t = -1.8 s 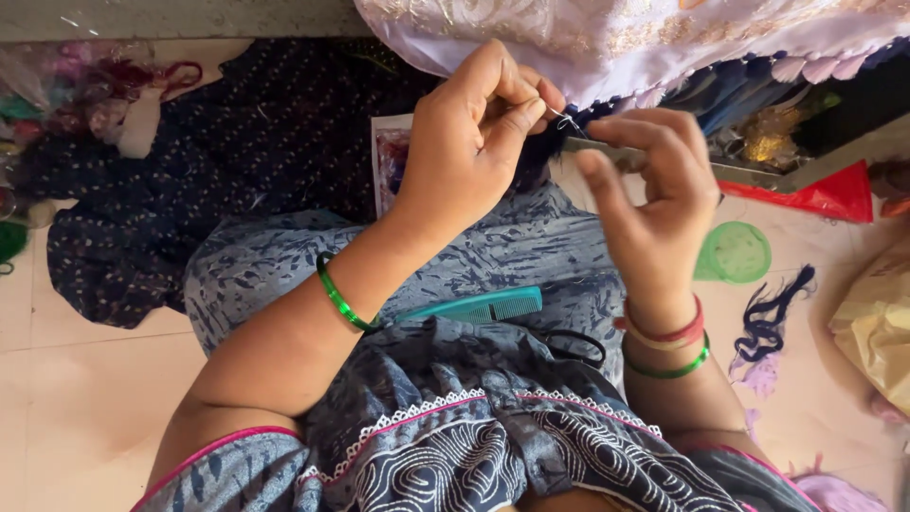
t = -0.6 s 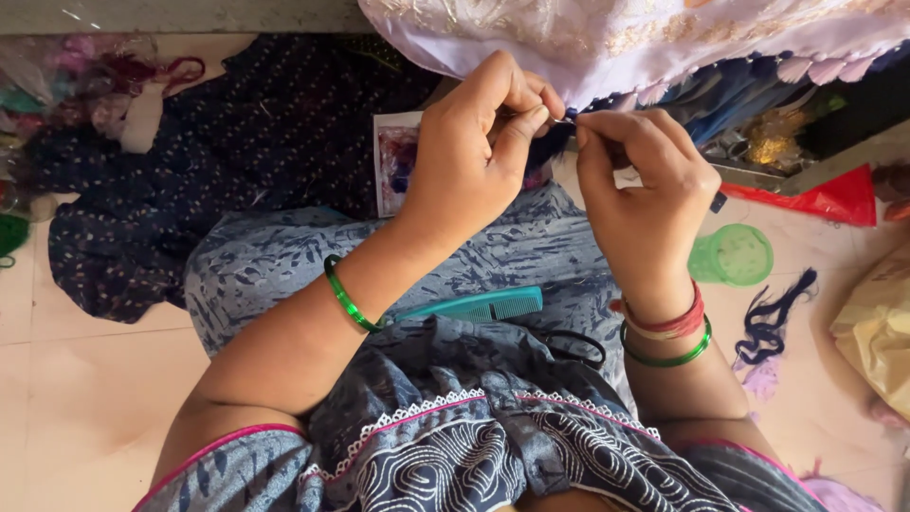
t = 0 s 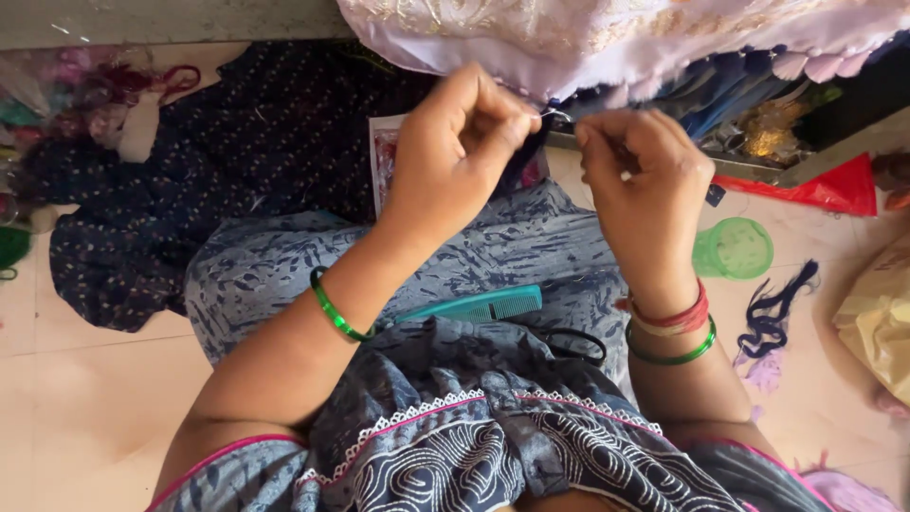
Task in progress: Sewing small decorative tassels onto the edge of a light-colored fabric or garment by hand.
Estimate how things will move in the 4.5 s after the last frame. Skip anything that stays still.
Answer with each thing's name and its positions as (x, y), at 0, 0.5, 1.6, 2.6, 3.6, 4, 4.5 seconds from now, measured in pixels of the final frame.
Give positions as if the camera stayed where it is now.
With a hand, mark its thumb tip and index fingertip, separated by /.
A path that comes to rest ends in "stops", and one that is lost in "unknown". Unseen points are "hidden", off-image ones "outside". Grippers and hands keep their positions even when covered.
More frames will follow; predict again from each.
lilac embroidered fabric with tassels: (604, 40) (579, 37) (544, 29) (557, 22) (558, 51) stops
black-handled scissors: (562, 343) (562, 343) (625, 266) (693, 178) (631, 136) (643, 158) (563, 302)
navy thread bundle with needle: (523, 159) (525, 115) (493, 100) (476, 134) (509, 133) (501, 161) (415, 298)
thin white thread: (557, 114) (542, 112) (508, 83) hidden hidden hidden hidden
left hand: (522, 113)/(505, 121) (532, 149)/(536, 143) (490, 97)/(478, 107) (526, 73)/(526, 47) (514, 107)/(524, 113) (511, 127)/(518, 137) (402, 351)/(412, 355)
right hand: (588, 132)/(588, 129) (539, 196)/(540, 195) (633, 341)/(640, 330) (714, 269)/(737, 240) (669, 220)/(703, 164) (689, 216)/(695, 190) (609, 346)/(607, 322)

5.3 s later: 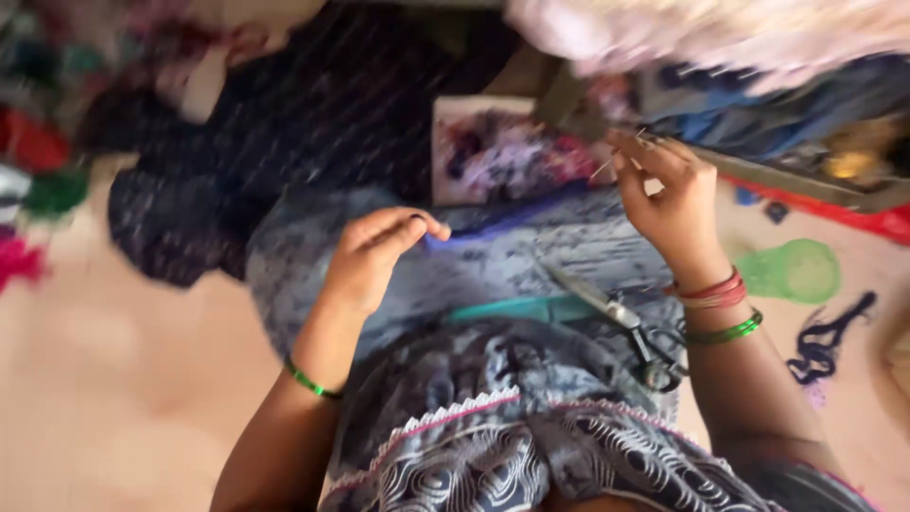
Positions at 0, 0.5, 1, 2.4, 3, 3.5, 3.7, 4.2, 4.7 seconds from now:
lilac embroidered fabric with tassels: (704, 31) (704, 31) (704, 31) (708, 16) (706, 6) (711, 7) (705, 9) (721, 5) (733, 4)
navy thread bundle with needle: (512, 216) (558, 209) (610, 201) (614, 198) (629, 205) (626, 213) (631, 211) (795, 242) hidden
left hand: (420, 227)/(434, 228) (477, 171)/(446, 160) (573, 233)/(559, 231) (603, 81)/(614, 73) (581, 139)/(587, 100) (568, 69)/(577, 66) (560, 53)/(553, 98) (576, 91)/(576, 92) (562, 209)/(562, 206)
right hand: (619, 158)/(605, 136) (699, 163)/(694, 156) (717, 155)/(719, 149) (650, 210)/(661, 198) (662, 199)/(671, 189) (666, 201)/(674, 192) (681, 198)/(686, 189) outside (674, 225)/(680, 215)

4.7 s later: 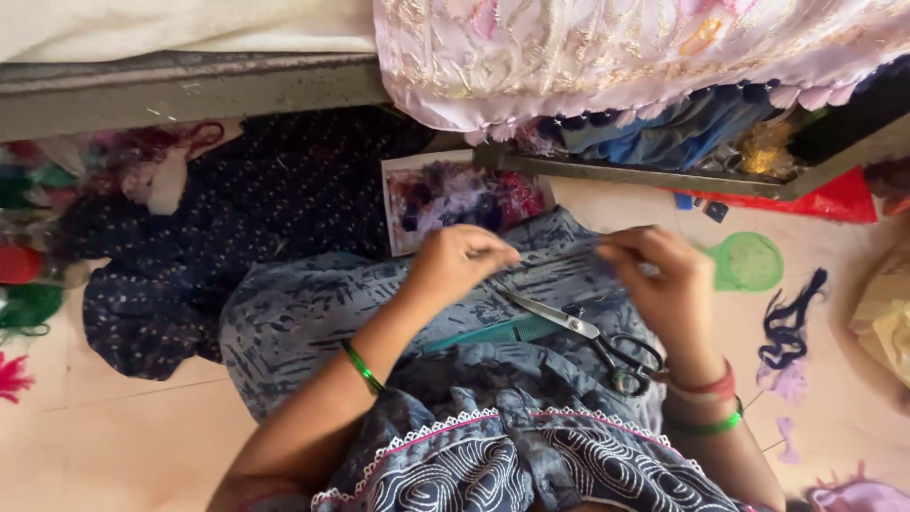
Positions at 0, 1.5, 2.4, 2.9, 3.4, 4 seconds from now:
lilac embroidered fabric with tassels: (611, 57) (598, 57) (622, 46) (622, 46) (622, 46) (651, 32)
navy thread bundle with needle: hidden (694, 260) (581, 259) (570, 267) (655, 249) (527, 242)
left hand: (505, 247)/(505, 245) (469, 159)/(481, 151) (505, 296)/(493, 293) (557, 314)/(557, 262) (486, 263)/(474, 234) (467, 143)/(468, 142)
right hand: (605, 250)/(608, 240) (805, 214)/(803, 221) (782, 174)/(767, 181) (593, 227)/(597, 218) (809, 157)/(807, 169) (513, 187)/(514, 196)

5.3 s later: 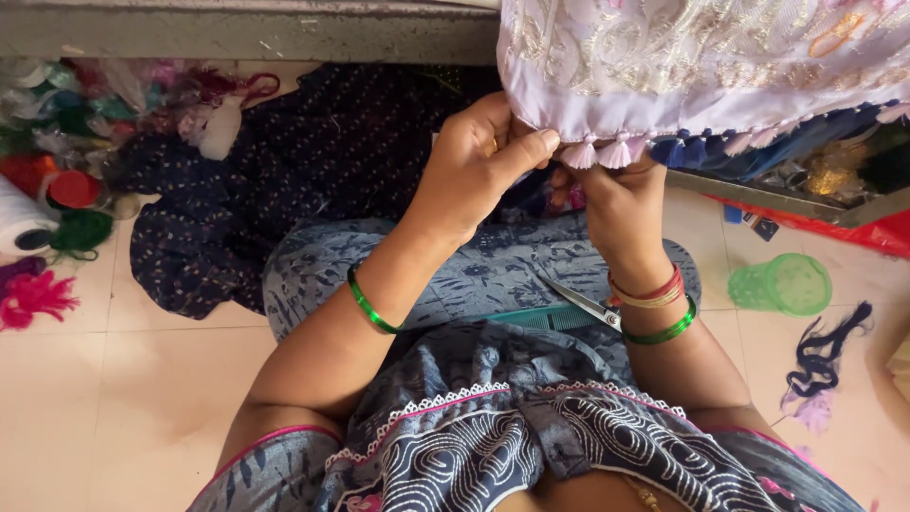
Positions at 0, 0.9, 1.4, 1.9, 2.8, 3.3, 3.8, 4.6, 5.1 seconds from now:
lilac embroidered fabric with tassels: (682, 68) (690, 60) (711, 46) (747, 39) (727, 43) (705, 62) (697, 57) (735, 8) (735, 8)
navy thread bundle with needle: (533, 192) (516, 196) (514, 175) (540, 192) (554, 160) (640, 61) (657, 198) (556, 251) (517, 272)
left hand: (549, 138)/(553, 125) (555, 118)/(554, 101) (522, 88)/(553, 125) (556, 134)/(569, 128) (557, 117)/(584, 115) (554, 112)/(574, 121) (550, 155)/(562, 137) (558, 237)/(560, 235) (488, 231)/(496, 221)
right hand: (573, 151)/(564, 150) (553, 153)/(546, 150) (560, 149)/(554, 140) (583, 169)/(602, 161) (645, 81)/(654, 84) (898, 8)/outside (881, 352)/(872, 307) (630, 311)/(630, 305) (549, 271)/(544, 259)

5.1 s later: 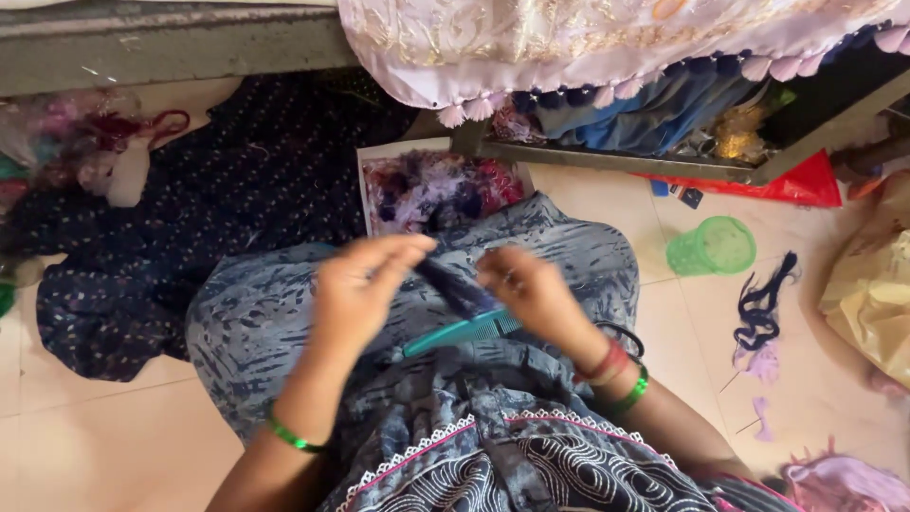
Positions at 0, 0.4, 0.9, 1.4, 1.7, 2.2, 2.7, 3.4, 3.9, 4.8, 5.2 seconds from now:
teal comb: (462, 333) (435, 333) (447, 293) (536, 322) (615, 265) (676, 225) (669, 217) (634, 249) (706, 242) (574, 234) (515, 323)
navy thread bundle with needle: (455, 287) (296, 242) (231, 266) (416, 255) (495, 250) (594, 244) (584, 252) (574, 268) (449, 209) (452, 184) (412, 247)
left hand: (417, 253)/(425, 242) (278, 230)/(280, 222) (197, 233)/(195, 228) (466, 212)/(470, 202) (608, 234)/(616, 228) (540, 237)/(549, 244) (529, 259)/(531, 266) (521, 267)/(525, 273) (367, 195)/(379, 197) (403, 198)/(395, 196) (508, 276)/(504, 266)
right hand: (488, 281)/(482, 269) (474, 329)/(468, 319) (481, 313)/(484, 294) (545, 355)/(553, 342) (599, 307)/(580, 289) (673, 265)/(676, 261) (664, 268)/(666, 266) (653, 286)/(657, 273) (703, 245)/(699, 246) (612, 256)/(608, 246) (527, 264)/(524, 241)

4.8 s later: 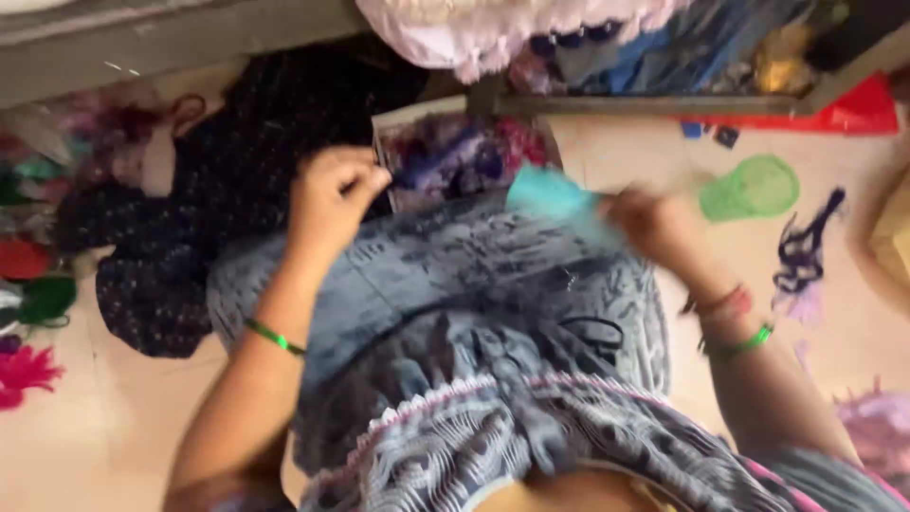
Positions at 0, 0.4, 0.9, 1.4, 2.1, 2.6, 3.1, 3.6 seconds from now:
lilac embroidered fabric with tassels: (505, 26) (505, 26) (505, 26) (505, 26) (551, 22) outside (606, 13) (614, 18)
teal comb: (562, 202) (497, 303) stops
navy thread bundle with needle: (434, 159) (397, 229) (514, 221) (693, 214) (441, 149) (442, 174) (447, 184) (464, 160)
left hand: (383, 178)/(375, 176) (498, 251)/(493, 241) (497, 245)/(489, 251) (400, 207)/(390, 197) (438, 87)/(442, 93) (452, 96)/(461, 101) (473, 100)/(483, 107) (478, 84)/(494, 109)
right hand: (606, 221)/(602, 211) (516, 237)/(511, 213) (592, 148)/(587, 150) (744, 175)/(748, 175) (475, 106)/(469, 110) (472, 120)/(469, 113) (488, 132)/(498, 119) (523, 94)/(529, 84)

